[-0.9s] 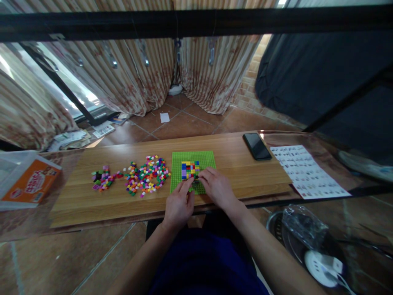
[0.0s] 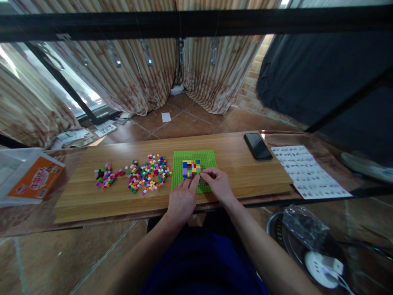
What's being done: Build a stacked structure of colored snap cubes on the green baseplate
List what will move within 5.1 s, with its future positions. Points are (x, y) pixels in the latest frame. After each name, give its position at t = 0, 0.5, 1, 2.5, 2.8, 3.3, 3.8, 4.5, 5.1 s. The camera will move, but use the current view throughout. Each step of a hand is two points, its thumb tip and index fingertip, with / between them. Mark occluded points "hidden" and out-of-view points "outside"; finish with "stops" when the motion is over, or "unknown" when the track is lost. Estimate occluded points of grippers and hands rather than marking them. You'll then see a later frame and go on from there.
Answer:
left hand: (192, 190)/(198, 176) (192, 191)/(198, 176) (167, 204)/(167, 190) (128, 184)/(118, 174) (115, 186)/(116, 178) (118, 184)/(119, 178) stops
right hand: (201, 174)/(202, 176) (202, 174)/(202, 177) (206, 168)/(205, 165) (145, 178)/(144, 177) (127, 181)/(133, 178) (128, 180)/(132, 178) (128, 182)/(133, 181) (131, 185)/(132, 184) (151, 170)/(148, 170)

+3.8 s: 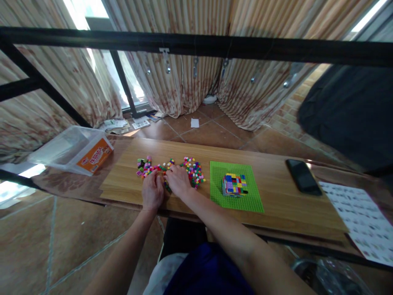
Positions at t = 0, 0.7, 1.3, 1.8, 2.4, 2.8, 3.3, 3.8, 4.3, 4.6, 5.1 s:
light blue snap cube: hidden hidden (195, 175) (228, 175) stops
green snap cube: hidden hidden hidden hidden hidden hidden hidden hidden hidden (181, 174) (241, 184)
right hand: (165, 177)/(168, 177) (166, 181)/(167, 180) (198, 173)/(193, 172) (233, 174)/(228, 173) (231, 174)/(226, 175) (230, 174)/(225, 176) (224, 175)/(220, 171) (178, 170)/(177, 170) (173, 170)/(175, 170) (176, 174)/(176, 175) (241, 188)/(238, 184)

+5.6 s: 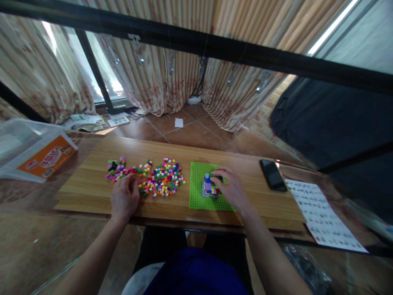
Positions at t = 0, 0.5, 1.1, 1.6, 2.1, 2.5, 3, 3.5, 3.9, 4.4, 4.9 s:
left hand: (136, 182)/(136, 176) (136, 182)/(135, 176) (137, 182)/(137, 176) (137, 182)/(137, 176) (136, 183)/(137, 177) (133, 185)/(137, 177) (133, 185)/(137, 176) (132, 185)/(137, 176) (132, 185)/(137, 177) (132, 185)/(137, 177) (142, 189)/(143, 176)
right hand: (212, 177)/(209, 176) (210, 177)/(208, 176) (209, 177)/(207, 179) (208, 179)/(207, 179) (191, 188)/(187, 188) (162, 202)/(158, 204) (145, 190)/(146, 191) (149, 185)/(147, 186) (146, 186)/(147, 184) (143, 184)/(145, 183) (148, 187)/(146, 188)

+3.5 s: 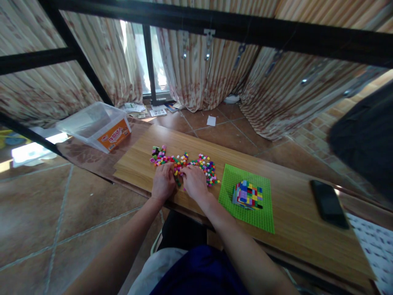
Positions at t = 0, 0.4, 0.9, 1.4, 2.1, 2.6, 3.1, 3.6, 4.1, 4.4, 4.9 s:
orange snap cube: hidden hidden hidden (183, 174) (182, 173) (185, 173) (229, 190) (271, 193) (251, 183) stops
left hand: (171, 171)/(175, 164) (171, 171)/(176, 165) (171, 171)/(175, 165) (179, 177)/(182, 165) (181, 178)/(183, 173) (182, 179)/(184, 176) (182, 176)/(181, 172) stops
right hand: (185, 174)/(182, 175) (182, 175)/(182, 174) (180, 172)/(181, 172) (184, 176)/(182, 177) (183, 176)/(181, 173) (187, 174)/(183, 174) (228, 194)/(226, 187) (268, 195)/(266, 190) (251, 185)/(249, 180) stops

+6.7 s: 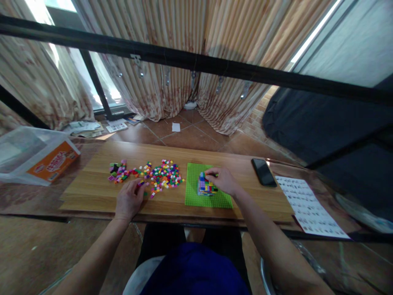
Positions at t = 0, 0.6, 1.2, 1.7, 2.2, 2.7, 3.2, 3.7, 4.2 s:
green snap cube: hidden hidden hidden hidden (144, 183) (145, 184) (143, 185) (155, 181) hidden
left hand: (147, 185)/(144, 181) (146, 185)/(144, 181) (141, 187)/(143, 178) (140, 185)/(139, 176) (143, 187)/(146, 183) (144, 188)/(147, 187) (141, 187)/(144, 187) (144, 187)/(146, 187) (117, 183)/(114, 178)
right hand: (207, 177)/(203, 178) (199, 182)/(195, 180) (143, 173)/(142, 175) (147, 175)/(147, 176) (147, 185)/(146, 186) (148, 186)/(146, 188) (147, 185)/(145, 188) (157, 181)/(153, 183) (134, 205)/(129, 200)

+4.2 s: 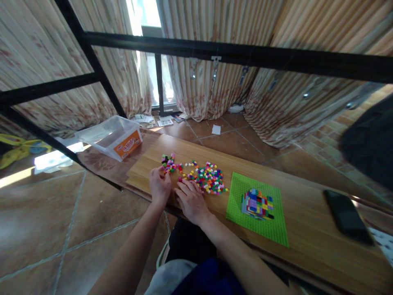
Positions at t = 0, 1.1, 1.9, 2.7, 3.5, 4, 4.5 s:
red snap cube: hidden hidden hidden (200, 180) (213, 195) (211, 199) (201, 191)
left hand: (167, 173)/(166, 168) (173, 169)/(174, 166) (180, 176)/(180, 174) (198, 186)/(198, 182) (213, 198)/(211, 199) (214, 202)/(212, 201) (206, 196)/(204, 195)
right hand: (178, 198)/(174, 192) (187, 196)/(185, 188) (195, 195)/(191, 191) (203, 182)/(200, 180) (220, 193)/(216, 196) (225, 202)/(221, 202) (291, 211)/(290, 206)

